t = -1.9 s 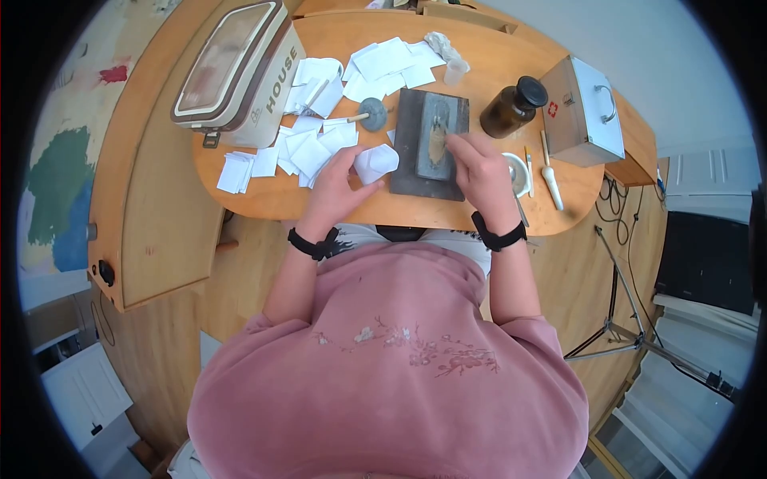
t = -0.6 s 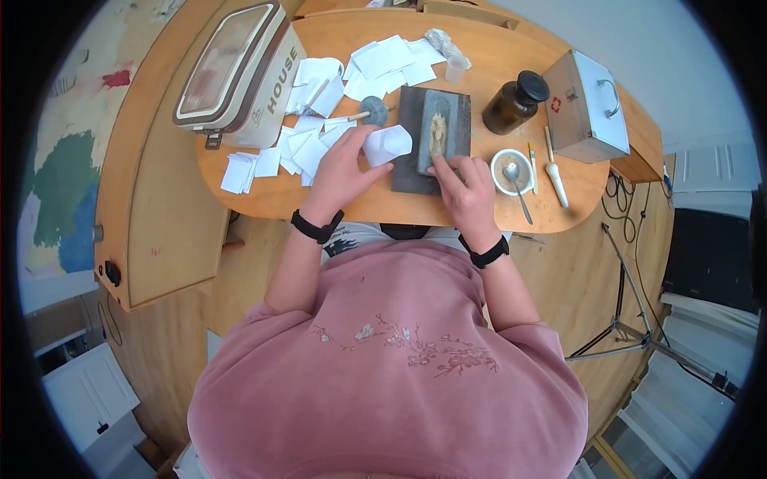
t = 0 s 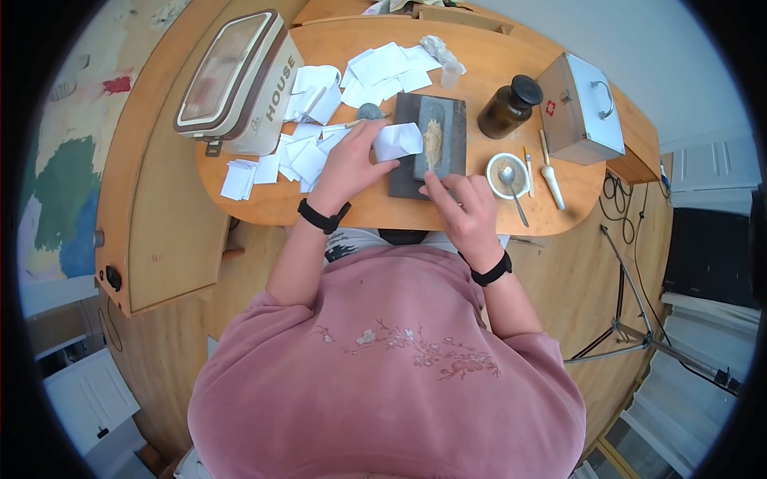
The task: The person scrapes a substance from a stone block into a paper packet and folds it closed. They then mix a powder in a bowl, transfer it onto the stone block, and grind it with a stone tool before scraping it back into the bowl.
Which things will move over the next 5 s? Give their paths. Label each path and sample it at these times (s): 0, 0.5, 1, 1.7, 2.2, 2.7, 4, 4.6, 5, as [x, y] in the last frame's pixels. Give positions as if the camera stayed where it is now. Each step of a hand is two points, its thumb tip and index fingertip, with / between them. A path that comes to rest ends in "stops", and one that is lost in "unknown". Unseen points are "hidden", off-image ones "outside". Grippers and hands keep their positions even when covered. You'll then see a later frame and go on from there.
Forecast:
white paper packet: [398, 141] [394, 155] [388, 157] [367, 155] [365, 149] [397, 140] [380, 154] [400, 143] [399, 156]
thin metal spatula: [429, 159] [393, 166] [420, 172] [430, 166] [436, 138] [439, 153] [433, 141] [430, 164] [411, 165]
left hand: [395, 164]/[387, 122] [393, 174]/[391, 135] [389, 181]/[383, 145] [379, 177]/[358, 150] [378, 173]/[358, 146] [395, 163]/[382, 125] [392, 180]/[375, 149] [396, 164]/[386, 126] [403, 180]/[396, 139]
right hand: [430, 193]/[430, 173] [399, 193]/[399, 176] [430, 197]/[433, 184] [428, 192]/[433, 189] [448, 172]/[440, 160] [443, 183]/[441, 167] [433, 170]/[433, 158] [433, 191]/[433, 173] [424, 172]/[423, 166]

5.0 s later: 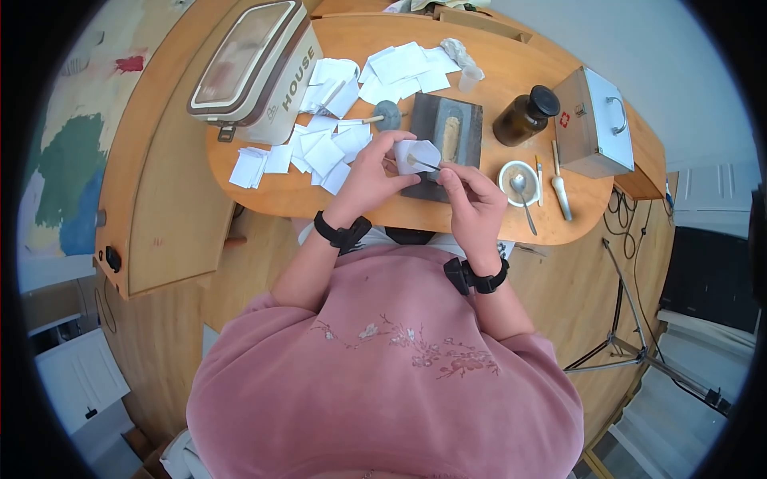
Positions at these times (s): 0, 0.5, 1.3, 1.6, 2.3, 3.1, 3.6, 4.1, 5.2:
white paper packet: [416, 156] [390, 147] [428, 197] [417, 200] [385, 202] hidden hidden hidden [324, 156]
thin metal spatula: [429, 165] [454, 152] [452, 162] stops
white paper packet: [399, 62] [399, 62] [399, 62] [399, 62] [399, 62] [399, 62] [398, 60] [435, 127] [379, 205]
left hand: [417, 179]/[414, 139] [410, 174]/[385, 152] [417, 180]/[424, 165] [410, 181]/[415, 180] [386, 194]/[388, 188] [357, 110]/[358, 100] [381, 50]/[376, 46] [422, 117]/[411, 118] [368, 160]/[396, 170]
right hand: [442, 174]/[441, 168] [449, 183]/[455, 165] [446, 193]/[443, 180] [433, 206]/[433, 198] [400, 211]/[399, 203] [409, 226]/[410, 221] [435, 240]/[444, 238] [442, 168]/[471, 120] [399, 215]/[376, 192]

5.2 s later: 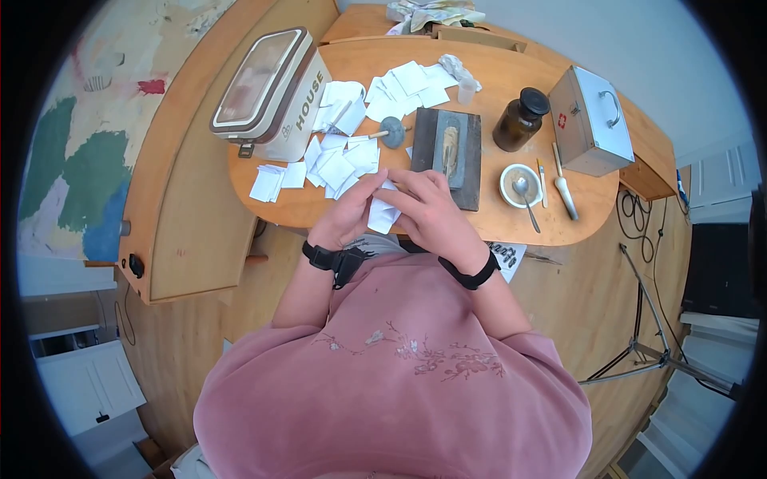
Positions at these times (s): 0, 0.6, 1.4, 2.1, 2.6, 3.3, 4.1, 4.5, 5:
thin metal spatula: [448, 160] [448, 160] [453, 126] [455, 117] [452, 119] [449, 124] [456, 124] [456, 126] [460, 136]
white paper packet: [383, 210] [395, 174] [402, 169] [417, 177] [410, 173] [401, 173] [404, 175] [406, 177] [413, 171]
left hand: [372, 169]/[399, 177] [376, 172]/[391, 159] [394, 184]/[395, 153] [414, 199]/[412, 160] [408, 199]/[402, 164] [399, 197]/[391, 163] [403, 199]/[395, 167] [404, 201]/[396, 169] [412, 194]/[404, 160]
right hand: [402, 217]/[377, 194] [452, 202]/[455, 180] [461, 124]/[462, 127] [464, 98]/[464, 104] [456, 96]/[457, 99] [450, 104]/[451, 109] [462, 98]/[465, 102] [459, 102]/[461, 110] [464, 111]/[466, 126]

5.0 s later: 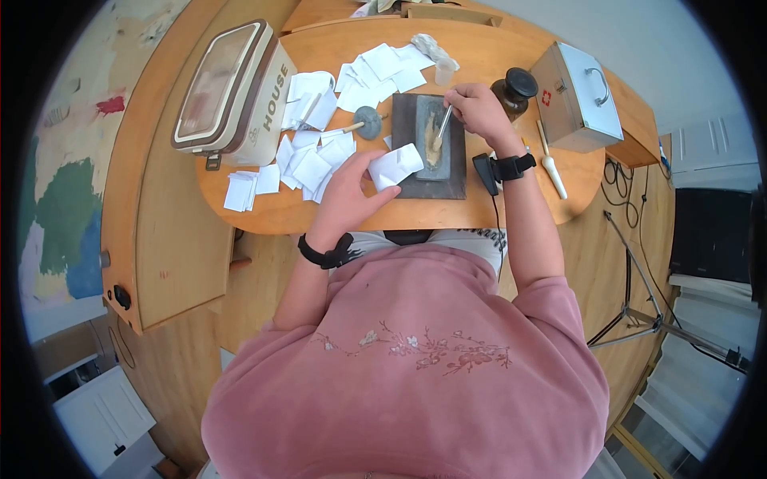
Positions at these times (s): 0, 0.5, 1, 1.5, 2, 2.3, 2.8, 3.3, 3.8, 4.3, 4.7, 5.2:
thin metal spatula: [443, 123] [437, 119] [453, 138] [436, 172] [430, 164] [430, 179] [432, 162] [427, 181] [434, 144] [439, 144] [429, 163] [408, 160]
white paper packet: [395, 166] [406, 153] [399, 154] [377, 160] [380, 160] [379, 160] [381, 159] [380, 159] [377, 155] [395, 143] [399, 142] [399, 154]
left hand: [397, 190]/[385, 155] [407, 179]/[392, 141] [402, 183]/[386, 146] [381, 186]/[363, 153] [385, 185]/[368, 153] [384, 185]/[365, 153] [386, 185]/[368, 153] [386, 186]/[367, 153] [382, 183]/[365, 150] [396, 171]/[382, 133] [399, 167]/[390, 127] [396, 176]/[389, 135]
right hand: [445, 95]/[448, 110] [450, 89]/[446, 106] [469, 139]/[465, 136] [444, 180]/[443, 174] [440, 182]/[438, 174] [449, 189]/[440, 177] [450, 185]/[441, 175] [438, 187]/[446, 180] [434, 171]/[436, 157] [447, 173]/[446, 158] [438, 195]/[439, 179] [433, 173]/[435, 167]

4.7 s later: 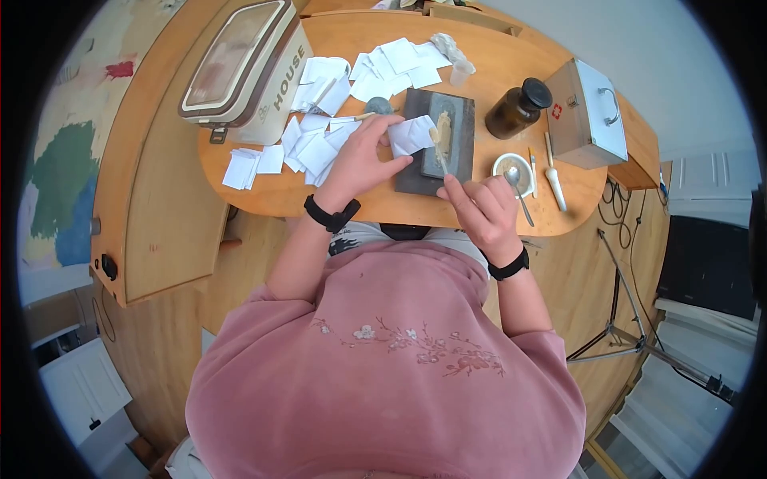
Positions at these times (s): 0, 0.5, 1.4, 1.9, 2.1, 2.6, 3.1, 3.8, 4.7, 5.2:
thin metal spatula: [441, 159] [419, 154] [443, 144] [449, 139] [452, 148] [427, 154] [441, 169] [443, 136] [435, 145] [444, 150]
white paper packet: [411, 135] [410, 148] [387, 144] [400, 137] [406, 135] [413, 147] [387, 141] [395, 135] [412, 140] [407, 139]
left hand: [408, 160]/[403, 120] [404, 169]/[401, 128] [391, 169]/[374, 142] [400, 162]/[384, 130] [402, 158]/[390, 123] [407, 168]/[404, 129] [389, 166]/[374, 134] [393, 158]/[379, 122] [408, 162]/[403, 123] [409, 166]/[393, 129]
right hand: [445, 192]/[449, 176] [444, 170]/[446, 164] [441, 166]/[446, 159] [447, 164]/[452, 152] [451, 178]/[456, 165] [446, 170]/[448, 166] [441, 198]/[445, 194] [443, 169]/[444, 159] [461, 157]/[459, 155] [443, 176]/[450, 161]

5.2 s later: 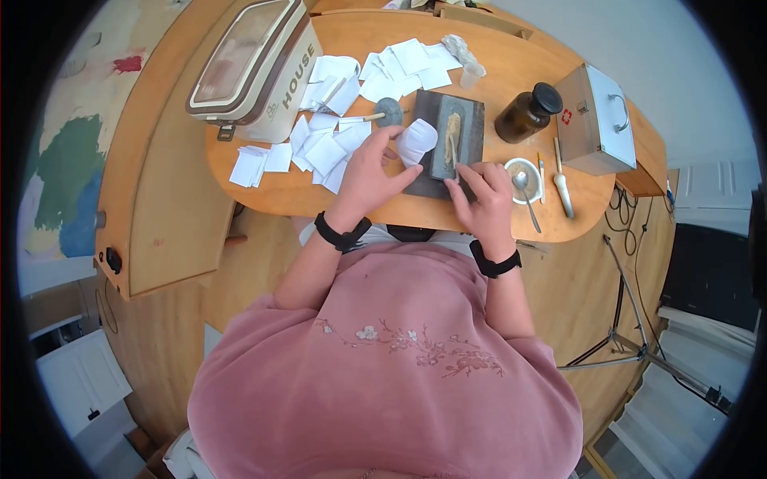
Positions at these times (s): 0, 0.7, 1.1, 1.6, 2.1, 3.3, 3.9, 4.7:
white paper packet: [416, 141] [435, 166] [432, 167] [399, 182] [293, 130] hidden hidden hidden
white paper packet: [411, 56] [411, 56] [411, 56] [411, 56] [411, 56] [424, 54] [427, 53] [459, 130]
left hand: [417, 169]/[402, 131] [429, 145]/[437, 135] [422, 151]/[425, 145] [393, 170]/[394, 169] [301, 127]/[300, 125] [430, 59]/[409, 50] [418, 63]/[411, 45] [440, 150]/[442, 139]
right hand: [451, 179]/[459, 165] [457, 152]/[455, 149] [449, 162]/[449, 160] [413, 180]/[411, 166] [431, 167]/[434, 154] [478, 179]/[479, 170] [472, 181]/[474, 174] [471, 139]/[471, 145]

